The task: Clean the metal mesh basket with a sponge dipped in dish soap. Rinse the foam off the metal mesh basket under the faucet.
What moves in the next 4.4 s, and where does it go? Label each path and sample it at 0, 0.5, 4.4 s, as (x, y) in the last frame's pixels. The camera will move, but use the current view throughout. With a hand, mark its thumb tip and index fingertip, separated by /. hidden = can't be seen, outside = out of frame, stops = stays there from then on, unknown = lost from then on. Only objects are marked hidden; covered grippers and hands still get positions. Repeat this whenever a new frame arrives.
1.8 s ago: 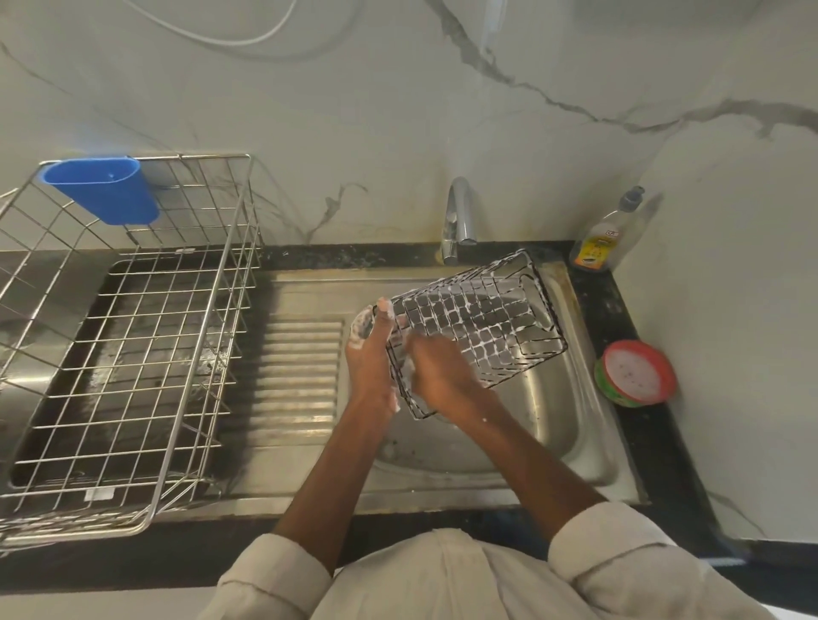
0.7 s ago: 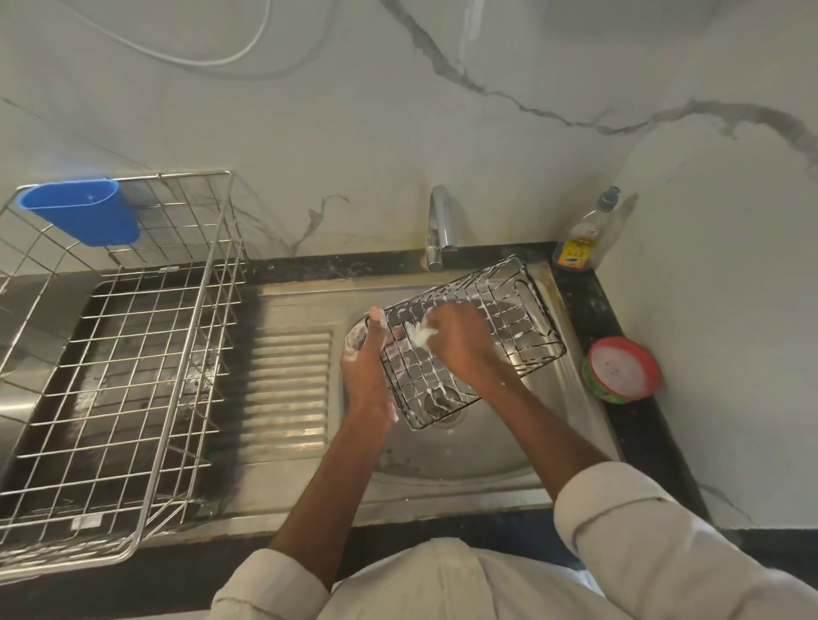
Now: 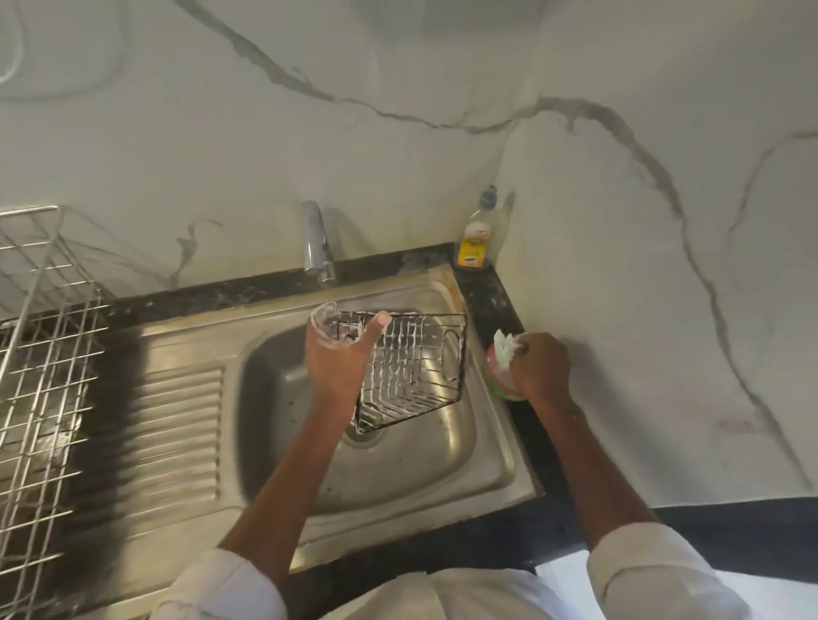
black wire mesh basket: (403, 367) (382, 370) (405, 381)
left hand: (385, 314)/(338, 307) (399, 331)/(344, 301) unknown
right hand: (512, 339)/(512, 345) (420, 350)/(416, 317) (433, 372)/(448, 353)

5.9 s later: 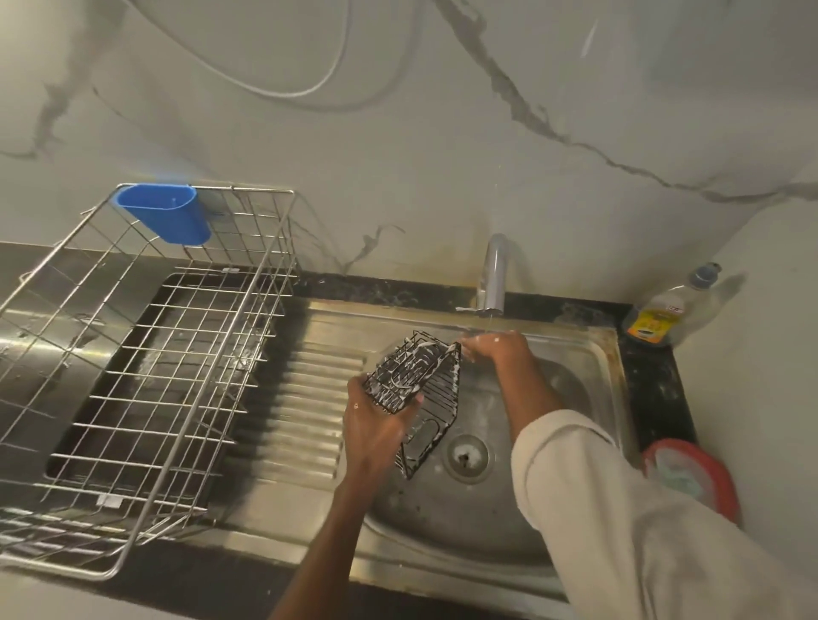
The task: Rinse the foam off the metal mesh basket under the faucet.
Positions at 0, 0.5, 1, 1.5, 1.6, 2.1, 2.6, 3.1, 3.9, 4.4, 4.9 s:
black wire mesh basket: (419, 394) (409, 396) (418, 389) (421, 386) (420, 385) (423, 385) (464, 377) (500, 398) (495, 429) (485, 408) (481, 414)
left hand: (423, 395)/(376, 381) (413, 393)/(365, 381) (418, 378)/(375, 362) (422, 368)/(376, 348) (422, 366)/(377, 347) (425, 368)/(379, 350) (466, 367)/(442, 331) (478, 358)/(504, 322) (479, 357)/(496, 365) (469, 355)/(487, 359) (443, 351)/(456, 355)
right hand: (468, 333)/(472, 348) (475, 346)/(473, 346) (476, 355)/(474, 348) (487, 351)/(481, 350) (481, 349)/(480, 348) (482, 350)/(476, 348) (512, 369)/(518, 331) (530, 418)/(560, 372) (467, 375)/(540, 362) (519, 393)/(535, 376) (528, 358)/(539, 357)

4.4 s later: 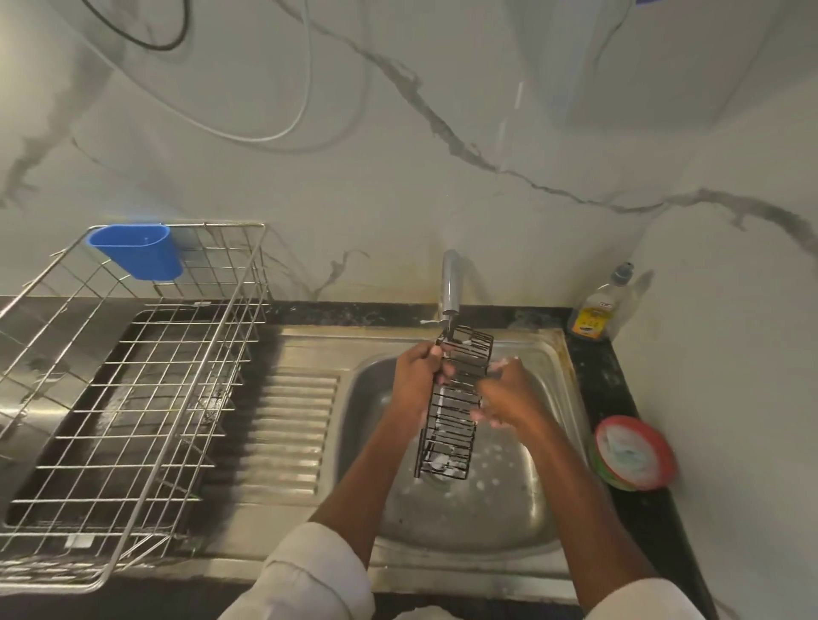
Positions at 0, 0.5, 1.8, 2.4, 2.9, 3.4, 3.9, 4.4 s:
black wire mesh basket: (454, 403) (450, 409) (483, 412) (451, 392) (420, 392) (410, 397) (416, 393) (435, 395)
left hand: (435, 356)/(451, 358) (411, 356)/(423, 357) (447, 342)/(465, 359) (414, 350)/(418, 351) (382, 364)/(385, 357) (379, 374)/(374, 370) (389, 386)/(377, 372) (398, 405)/(389, 389)
right hand: (482, 385)/(495, 370) (486, 352)/(497, 353) (494, 375)/(507, 378) (477, 361)/(500, 343) (447, 358)/(464, 335) (447, 364)/(457, 344) (455, 375)/(458, 351) (472, 394)/(468, 365)

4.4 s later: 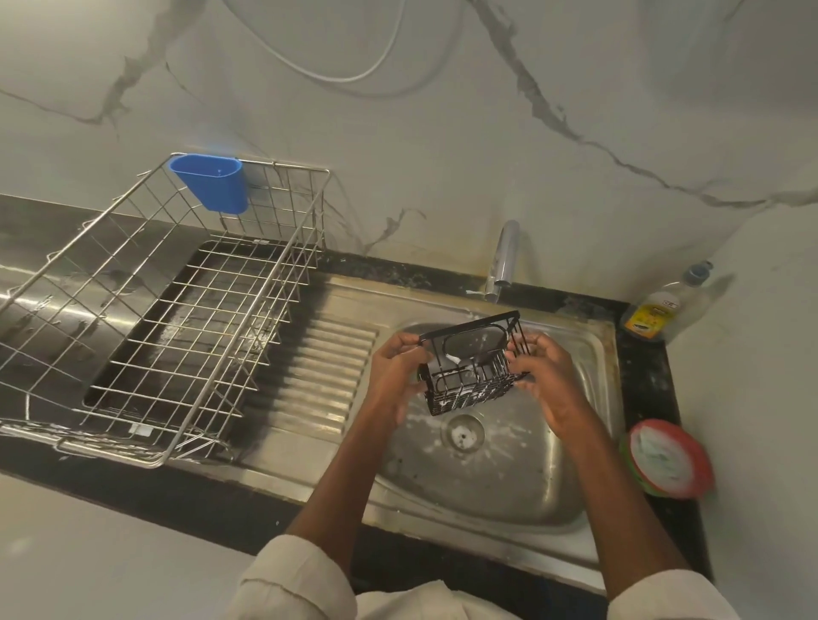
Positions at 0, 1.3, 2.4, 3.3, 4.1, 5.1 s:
black wire mesh basket: (472, 363) (483, 356) (502, 381) (478, 376) (483, 378) (479, 384)
left hand: (434, 365)/(428, 348) (444, 358)/(445, 339) (486, 313)/(490, 323) (484, 316)/(475, 310) (486, 315)/(484, 314) (490, 355)/(466, 325)
right hand: (509, 369)/(510, 340) (512, 373)/(525, 353) (534, 357)/(528, 352) (502, 330)/(497, 323) (509, 330)/(504, 322) (519, 329)/(511, 341)

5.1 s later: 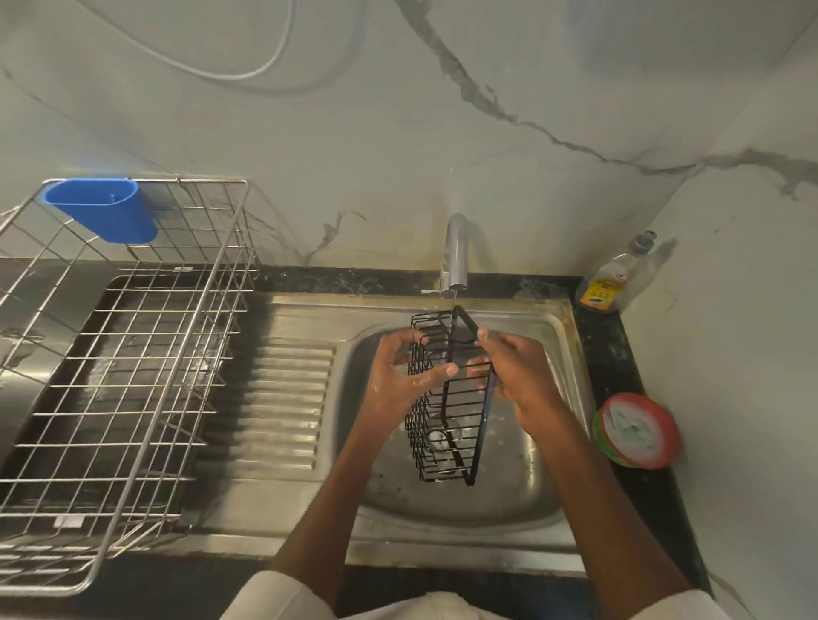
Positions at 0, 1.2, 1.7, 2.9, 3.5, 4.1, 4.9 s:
black wire mesh basket: (449, 396) (424, 364) (400, 359) (409, 354) (414, 356) (436, 354) (428, 361)
left hand: (455, 365)/(426, 335) (413, 348)/(393, 318) (423, 390)/(368, 320) (409, 377)/(373, 334) (417, 379)/(378, 339) (440, 386)/(402, 343) (432, 391)/(391, 351)
right hand: (481, 332)/(474, 344) (469, 311)/(465, 302) (435, 312)/(425, 300) (452, 308)/(453, 296) (465, 310)/(460, 294) (488, 317)/(486, 301) (475, 319)/(474, 302)

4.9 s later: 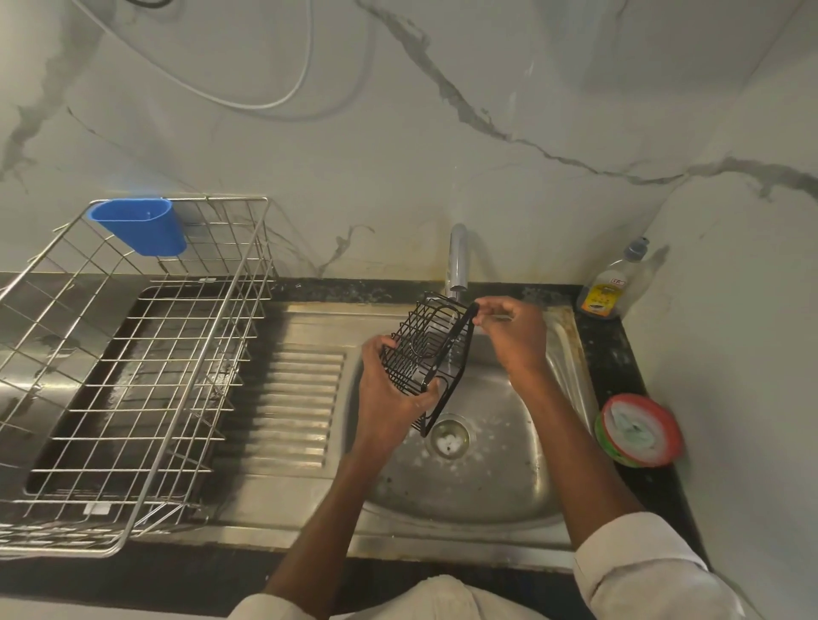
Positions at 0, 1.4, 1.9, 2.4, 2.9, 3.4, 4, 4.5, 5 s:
black wire mesh basket: (432, 358) (421, 356) (436, 350) (441, 345) (439, 348) (452, 350) (460, 347) (457, 359) (478, 362)
left hand: (435, 386)/(397, 348) (378, 360)/(381, 306) (391, 343)/(392, 296) (395, 344)/(398, 295) (397, 346)/(397, 300) (406, 337)/(414, 287) (419, 330)/(431, 289) (412, 327)/(418, 319) (439, 314)/(445, 319)
right hand: (476, 319)/(474, 303) (464, 341)/(466, 331) (478, 336)/(482, 329) (483, 337)/(487, 331) (480, 342)/(482, 341) (493, 362)/(505, 299) (492, 365)/(501, 311) (488, 369)/(495, 323) (496, 364)/(521, 330)

